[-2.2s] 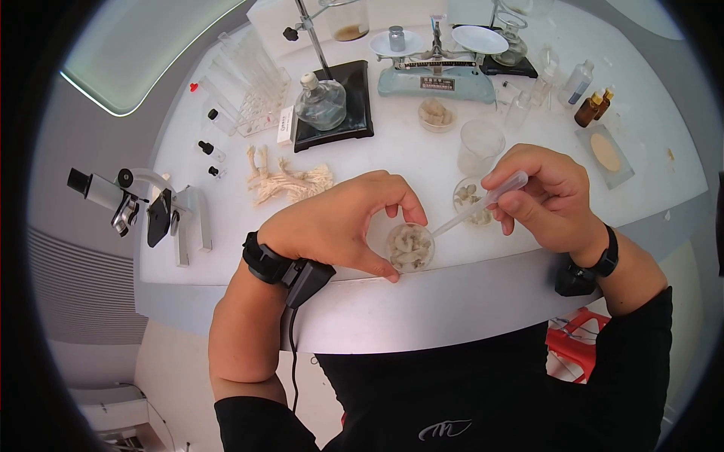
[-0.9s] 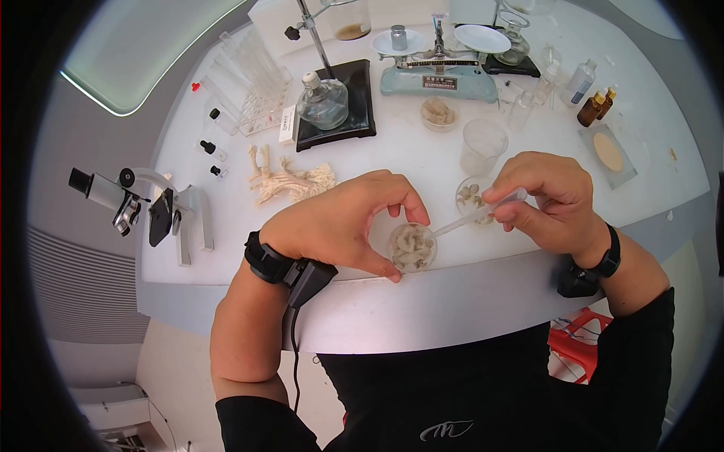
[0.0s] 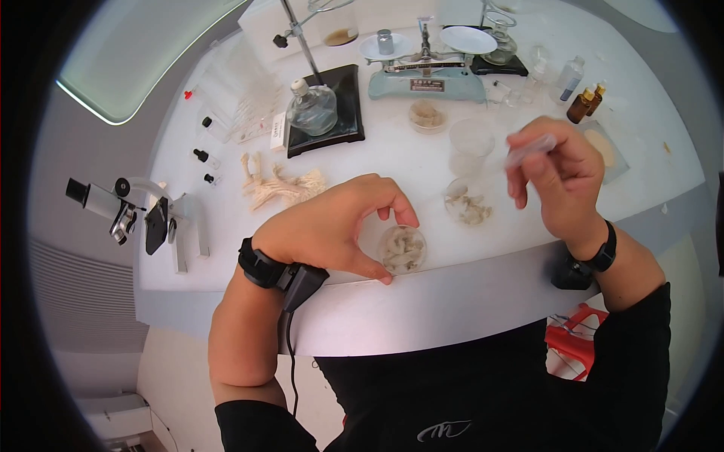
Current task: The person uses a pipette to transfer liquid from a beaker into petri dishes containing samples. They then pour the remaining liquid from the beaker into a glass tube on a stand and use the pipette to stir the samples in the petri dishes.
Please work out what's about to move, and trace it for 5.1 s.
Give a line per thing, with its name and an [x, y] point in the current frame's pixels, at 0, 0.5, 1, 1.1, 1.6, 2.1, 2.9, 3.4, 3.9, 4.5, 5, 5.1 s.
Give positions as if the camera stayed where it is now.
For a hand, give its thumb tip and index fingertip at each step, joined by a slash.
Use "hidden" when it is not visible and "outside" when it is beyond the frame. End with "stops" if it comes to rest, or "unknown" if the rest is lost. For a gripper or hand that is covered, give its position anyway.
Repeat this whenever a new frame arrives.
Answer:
clear plastic pipette: [515, 158] [522, 114] [520, 121] [520, 121] [542, 139] [516, 174] [504, 182] stops
right hand: [529, 157]/[513, 140] [548, 100]/[543, 97] [542, 105]/[536, 104] [543, 107]/[538, 105] [572, 120]/[558, 113] [525, 160]/[519, 157] [508, 172]/[516, 171] [507, 176]/[517, 171] [506, 180]/[517, 172] [507, 180]/[517, 172] [508, 180]/[513, 169] [508, 180]/[511, 168]

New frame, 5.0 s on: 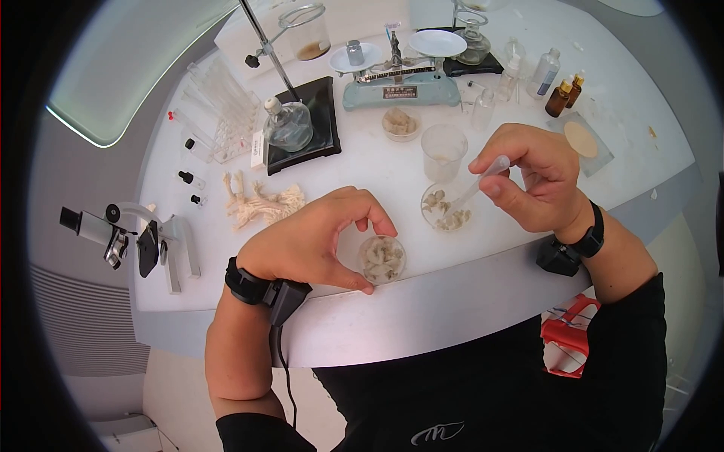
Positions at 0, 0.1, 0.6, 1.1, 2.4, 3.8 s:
clear plastic pipette: [476, 185] [476, 186] [489, 169] [501, 153] [518, 119] [452, 204]

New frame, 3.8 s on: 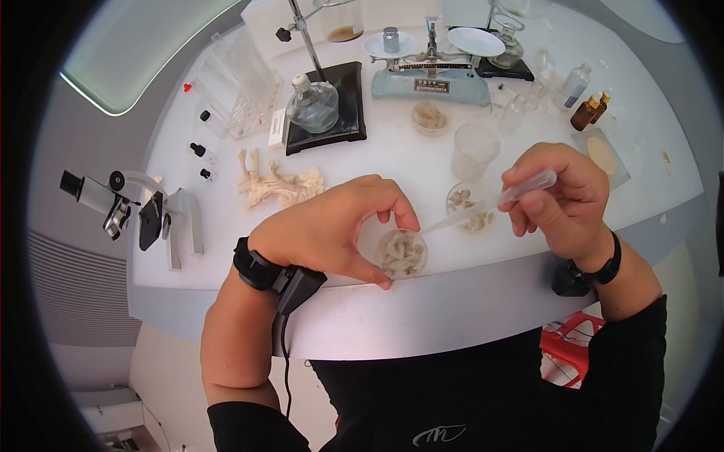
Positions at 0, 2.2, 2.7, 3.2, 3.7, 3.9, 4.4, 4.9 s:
clear plastic pipette: [489, 205] [472, 222] [471, 222] [490, 202] [536, 118] [539, 117] [547, 109] [508, 159]
left hand: [382, 284]/[411, 232] [382, 283]/[411, 232] [382, 284]/[411, 233] [381, 283]/[410, 232] [382, 286]/[413, 235] [383, 285]/[414, 235] [388, 283]/[415, 230] [393, 274]/[416, 206]
right hand: [523, 198]/[508, 175] [483, 229]/[479, 210] [485, 228]/[479, 206] [520, 196]/[506, 171] [563, 105]/[556, 100] [558, 108]/[554, 103] [573, 101]/[562, 94] [546, 134]/[531, 130]

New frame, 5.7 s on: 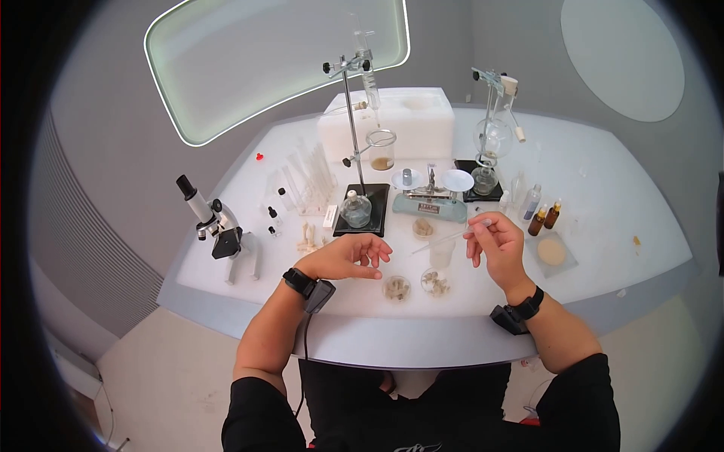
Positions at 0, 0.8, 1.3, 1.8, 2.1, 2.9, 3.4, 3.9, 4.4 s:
clear plastic pipette: [455, 236] [410, 134] [406, 132] [406, 132] [406, 133] [405, 132] [405, 132] hidden hidden
right hand: [476, 226]/[470, 223] [422, 138]/[428, 139] stops

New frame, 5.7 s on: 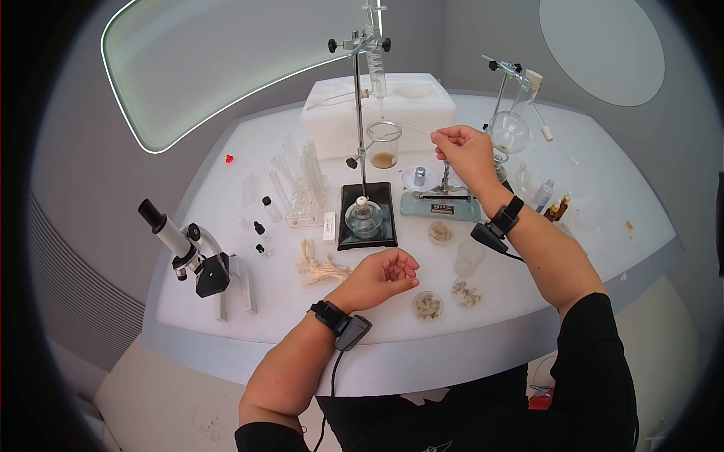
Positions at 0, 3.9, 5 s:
clear plastic pipette: [415, 129] [412, 152] [412, 151]
right hand: [434, 136]/[436, 137] [433, 149]/[434, 155] [433, 150]/[433, 154]

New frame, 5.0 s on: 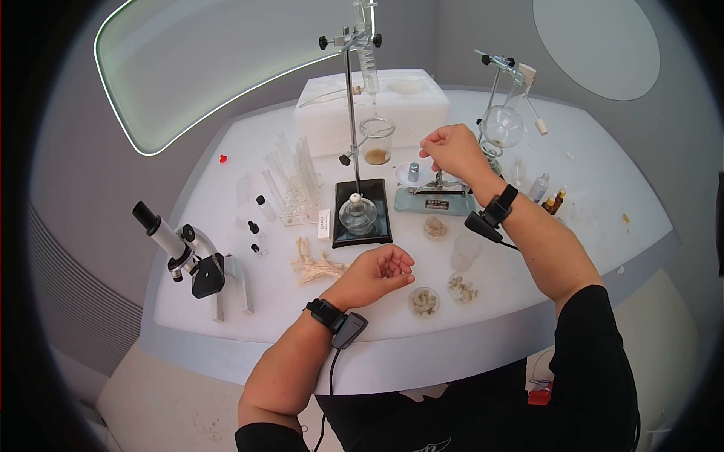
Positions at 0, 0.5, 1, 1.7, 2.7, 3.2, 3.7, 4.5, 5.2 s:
clear plastic pipette: [405, 147] [405, 139] [429, 152] [476, 283] [503, 240] [508, 237] [510, 239] [515, 232] [510, 242]
right hand: [425, 145]/[426, 149] [423, 145]/[426, 148] [450, 150]/[449, 148] [497, 282]/[495, 276] [522, 238]/[524, 240] [530, 236]/[530, 235] [532, 239]/[533, 236] stops

